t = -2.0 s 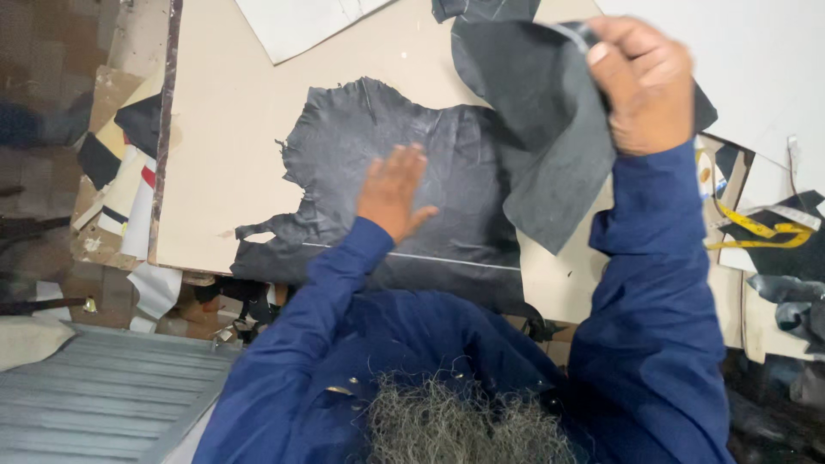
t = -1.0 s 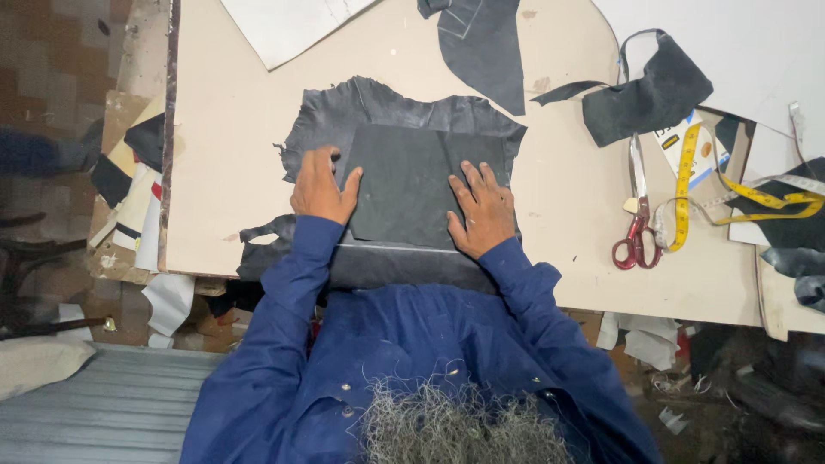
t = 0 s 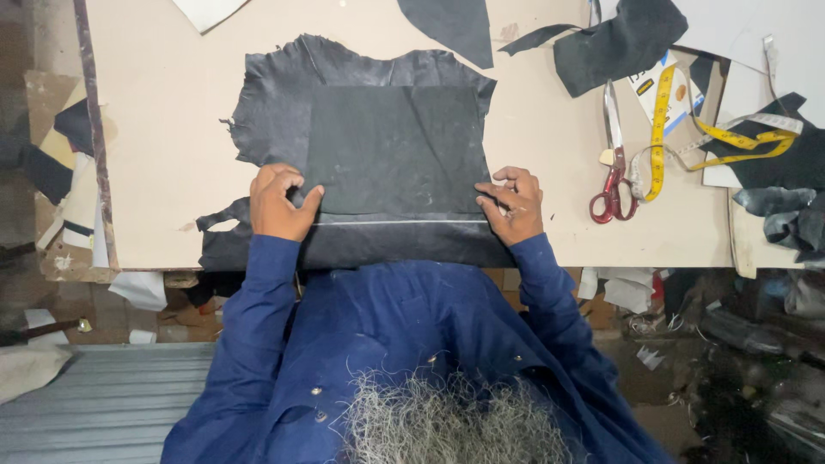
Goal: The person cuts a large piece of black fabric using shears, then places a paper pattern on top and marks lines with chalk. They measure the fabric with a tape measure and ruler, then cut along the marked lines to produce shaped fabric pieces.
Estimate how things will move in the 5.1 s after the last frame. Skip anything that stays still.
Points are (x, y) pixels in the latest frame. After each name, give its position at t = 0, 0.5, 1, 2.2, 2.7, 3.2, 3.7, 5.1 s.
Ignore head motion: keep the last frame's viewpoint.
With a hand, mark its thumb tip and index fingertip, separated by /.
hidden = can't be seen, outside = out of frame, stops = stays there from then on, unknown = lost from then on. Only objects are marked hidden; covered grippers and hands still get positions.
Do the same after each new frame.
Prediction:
dark grey rectangular pattern piece: (393, 151) (396, 149) (373, 169) stops
red-handled shears: (615, 164) (615, 164) (615, 164) (513, 247) (521, 237) (517, 235) (508, 231) (449, 235)
left hand: (321, 190)/(299, 188) (306, 188)/(297, 159) (303, 193)/(288, 159) (283, 238)/(250, 243) (327, 218)/(276, 217) (386, 206)/(329, 179) (290, 244)/(246, 256) (295, 240)/(250, 250)
right hand: (478, 200)/(478, 186) (483, 200)/(485, 185) (536, 190)/(536, 181) (551, 265)/(562, 257) (551, 255)/(567, 240) (549, 257)/(563, 243) (538, 253)/(553, 236) (481, 251)/(504, 239)

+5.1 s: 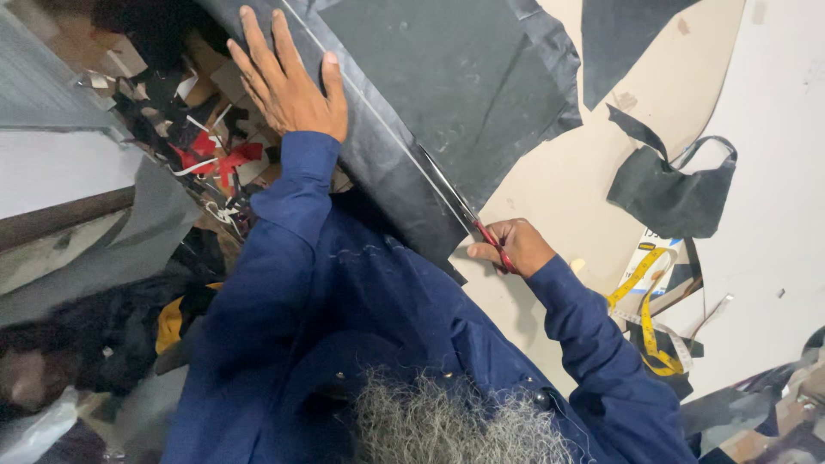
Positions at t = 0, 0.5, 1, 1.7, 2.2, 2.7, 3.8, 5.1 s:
black leather offcut strip: hidden hidden hidden hidden hidden (406, 177) (676, 275) (666, 272)
red-handled shears: (470, 217) (456, 191) (436, 161) (403, 112) (376, 63) (383, 60) (485, 323) (456, 265)
left hand: (329, 62)/(276, 13) (335, 57)/(280, 11) (333, 53)/(277, 12) (331, 52)/(276, 9) (336, 49)/(279, 6) (345, 94)/(316, 39) (728, 279)/(781, 262) (495, 180)/(543, 152)
right hand: (469, 251)/(493, 259) (448, 223)/(476, 239) (426, 189)/(462, 205) (392, 140)/(432, 160) (371, 100)/(408, 128) (365, 99)/(412, 120) (458, 321)/(448, 325) (436, 289)/(419, 294)

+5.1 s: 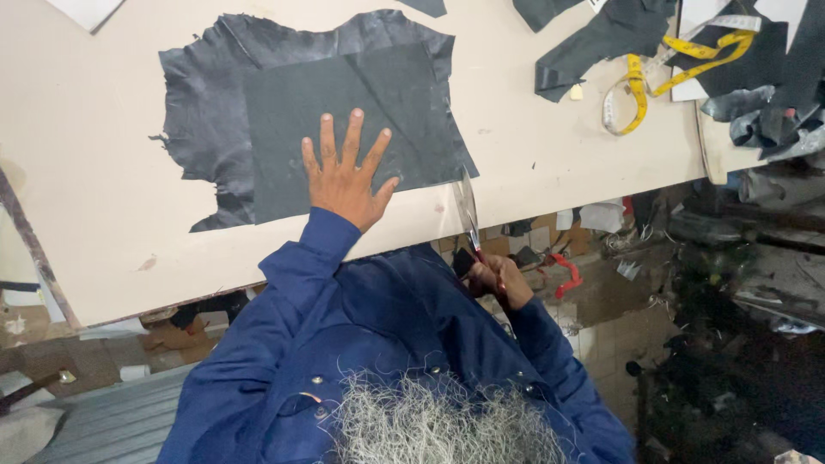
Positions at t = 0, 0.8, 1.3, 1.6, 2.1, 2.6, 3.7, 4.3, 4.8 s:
red-handled shears: (473, 235) (472, 196) (468, 173) (466, 159) (458, 127) (457, 123) (455, 49) (418, 53) (386, 60)
right hand: (479, 268)/(478, 281) (461, 228)/(470, 244) (457, 198)/(470, 222) (452, 185)/(469, 210) (444, 157)/(468, 187) (451, 150)/(469, 176) (490, 76)/(518, 48) (445, 87)/(476, 56) (417, 94)/(448, 68)

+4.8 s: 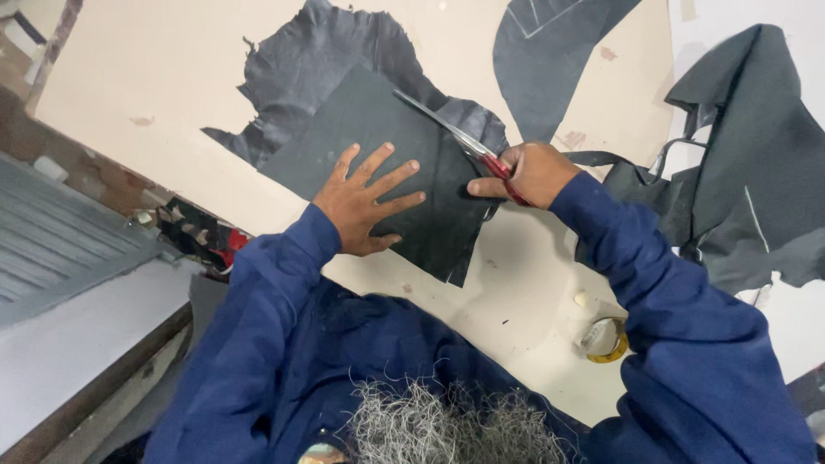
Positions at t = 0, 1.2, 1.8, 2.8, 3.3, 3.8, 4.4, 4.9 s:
dark grey rectangular pattern piece: (387, 170) (387, 170) (387, 170) (387, 170) (387, 170) (387, 170) (432, 175) (452, 190)
ragged black leather piece: (303, 64) (303, 64) (337, 45) (324, 25) (329, 24) (343, 22) (362, 22) (362, 22)
red-handled shears: (477, 150) (407, 120) (320, 304) (180, 136) (179, 89) (207, 43) (525, 331) (593, 379)
left hand: (395, 241)/(422, 197) (394, 237)/(419, 193) (271, 155)/(284, 141) (250, 125)/(256, 123) (254, 124)/(262, 121) (253, 128)/(262, 127) (330, 156)/(314, 126) (394, 191)/(387, 169)
right hand: (475, 196)/(513, 198) (431, 174)/(481, 151) (349, 335)/(344, 348) (230, 188)/(208, 210) (264, 146)/(239, 176) (309, 106)/(288, 141) (462, 286)/(463, 300) (500, 307)/(512, 311)

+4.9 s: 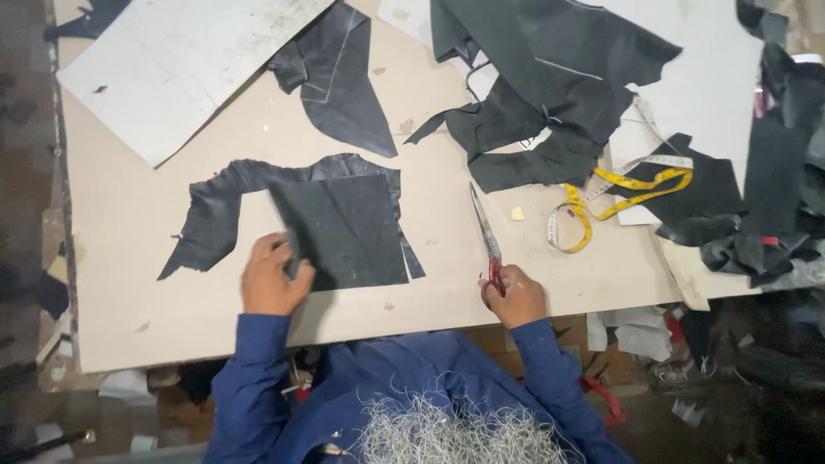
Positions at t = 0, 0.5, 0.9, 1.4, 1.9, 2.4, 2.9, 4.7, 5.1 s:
dark grey rectangular pattern piece: (342, 232) (393, 228) (405, 215) outside outside hidden hidden hidden hidden
ragged black leather piece: (217, 206) (217, 206) (217, 206) (270, 154) (383, 171) hidden hidden hidden hidden
red-handled shears: (491, 251) (491, 244) (504, 248) (631, 254) (631, 223) stops
long black leather piece with parallel chalk lines: (567, 54) (567, 54) (567, 54) (567, 54) (541, 61) (576, 97) (439, 121) (284, 171) (332, 177)
left hand: (305, 264)/(294, 257) (370, 214)/(333, 195) (393, 195)/(384, 189) (296, 153)/(255, 113) (443, 198)/(447, 185) (622, 100)/outside (579, 75)/(597, 4) unknown
right hand: (483, 281)/(499, 276) (481, 281)/(496, 277) (491, 280)/(509, 283) (599, 281)/(610, 278) (587, 144)/(596, 162) (640, 90)/(637, 84) (497, 279)/(539, 164) (464, 151)/(466, 135) (499, 208)/(503, 213)

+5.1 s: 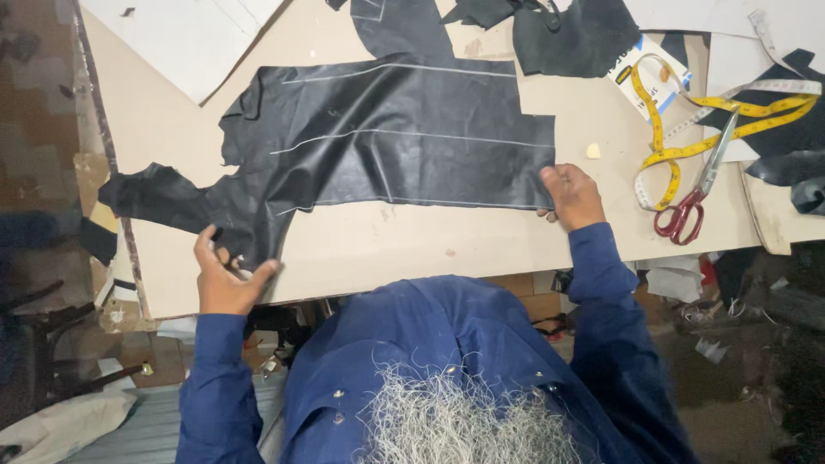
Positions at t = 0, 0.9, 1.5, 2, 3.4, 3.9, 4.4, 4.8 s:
red-handled shears: (700, 187) (700, 187) (700, 187) (700, 187) (700, 187) (703, 191) (649, 169) (649, 169)
yellow and white tape measure: (696, 131) (696, 131) (696, 131) (696, 131) (693, 118) (688, 145) (714, 123) (700, 131)
long black leather piece with parallel chalk lines: (361, 142) (371, 198) (354, 198) (358, 183) stops
left hand: (266, 271)/(219, 237) (248, 193)/(229, 194) (241, 172)/(224, 177) (367, 210)/(336, 162) (487, 230)/(468, 173) (497, 229)/(485, 178) stops
right hand: (543, 174)/(545, 179) (535, 217)/(560, 206) (480, 199)/(493, 166) (451, 197)/(473, 155) (659, 157)/(664, 147) (691, 174)/(723, 155) (636, 143)/(656, 125) (662, 148)/(673, 150)

